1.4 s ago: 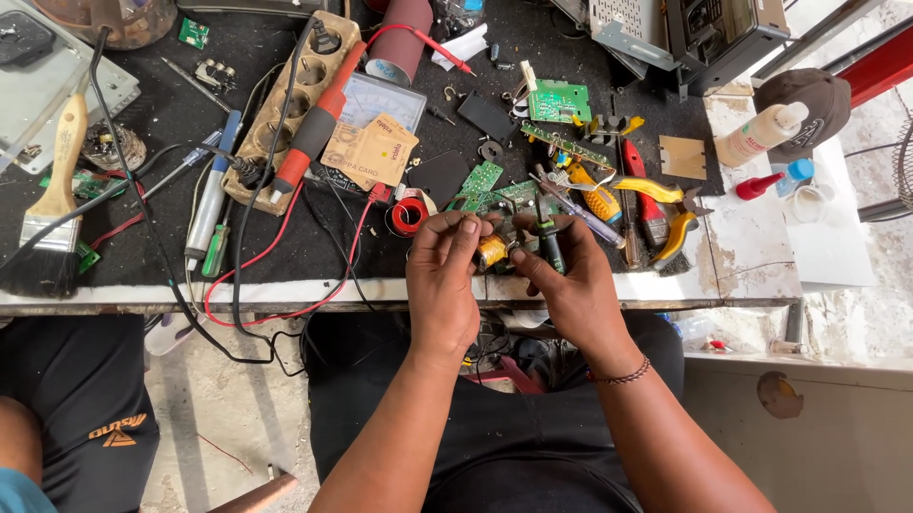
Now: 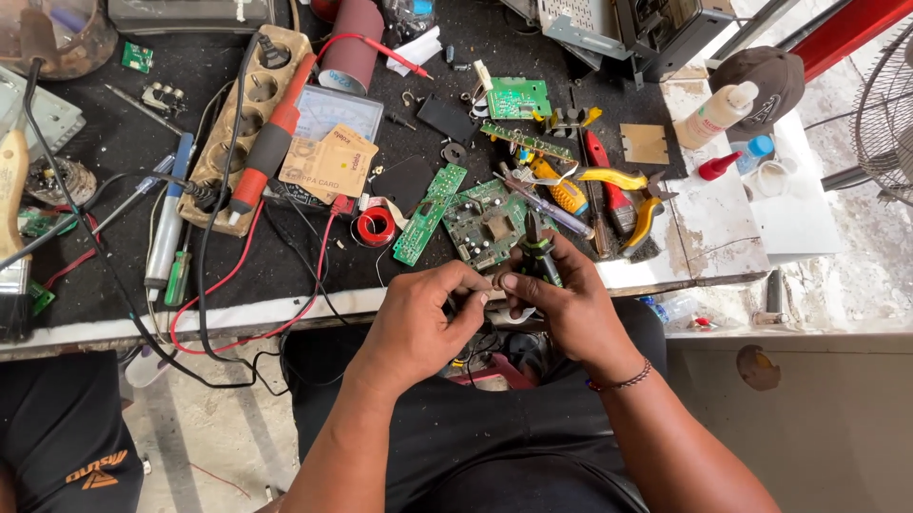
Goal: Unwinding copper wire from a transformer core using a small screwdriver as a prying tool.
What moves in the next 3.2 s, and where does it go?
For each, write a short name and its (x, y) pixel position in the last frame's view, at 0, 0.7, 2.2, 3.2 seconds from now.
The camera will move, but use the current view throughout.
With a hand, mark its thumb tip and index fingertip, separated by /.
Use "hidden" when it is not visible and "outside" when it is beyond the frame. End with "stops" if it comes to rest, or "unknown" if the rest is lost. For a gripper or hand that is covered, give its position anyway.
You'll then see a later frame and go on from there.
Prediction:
small yellow transformer core with copper wire: (488, 286) (437, 309) (489, 311) (485, 310)
small black and green screwdriver: (539, 255) (552, 265) (523, 300) (514, 305)
left hand: (480, 293)/(487, 292) (450, 260)/(458, 258) (487, 304)/(493, 300) (485, 309)/(491, 305)
right hand: (507, 280)/(516, 258) (518, 280)/(527, 245) (511, 309)/(510, 276) (505, 313)/(502, 281)

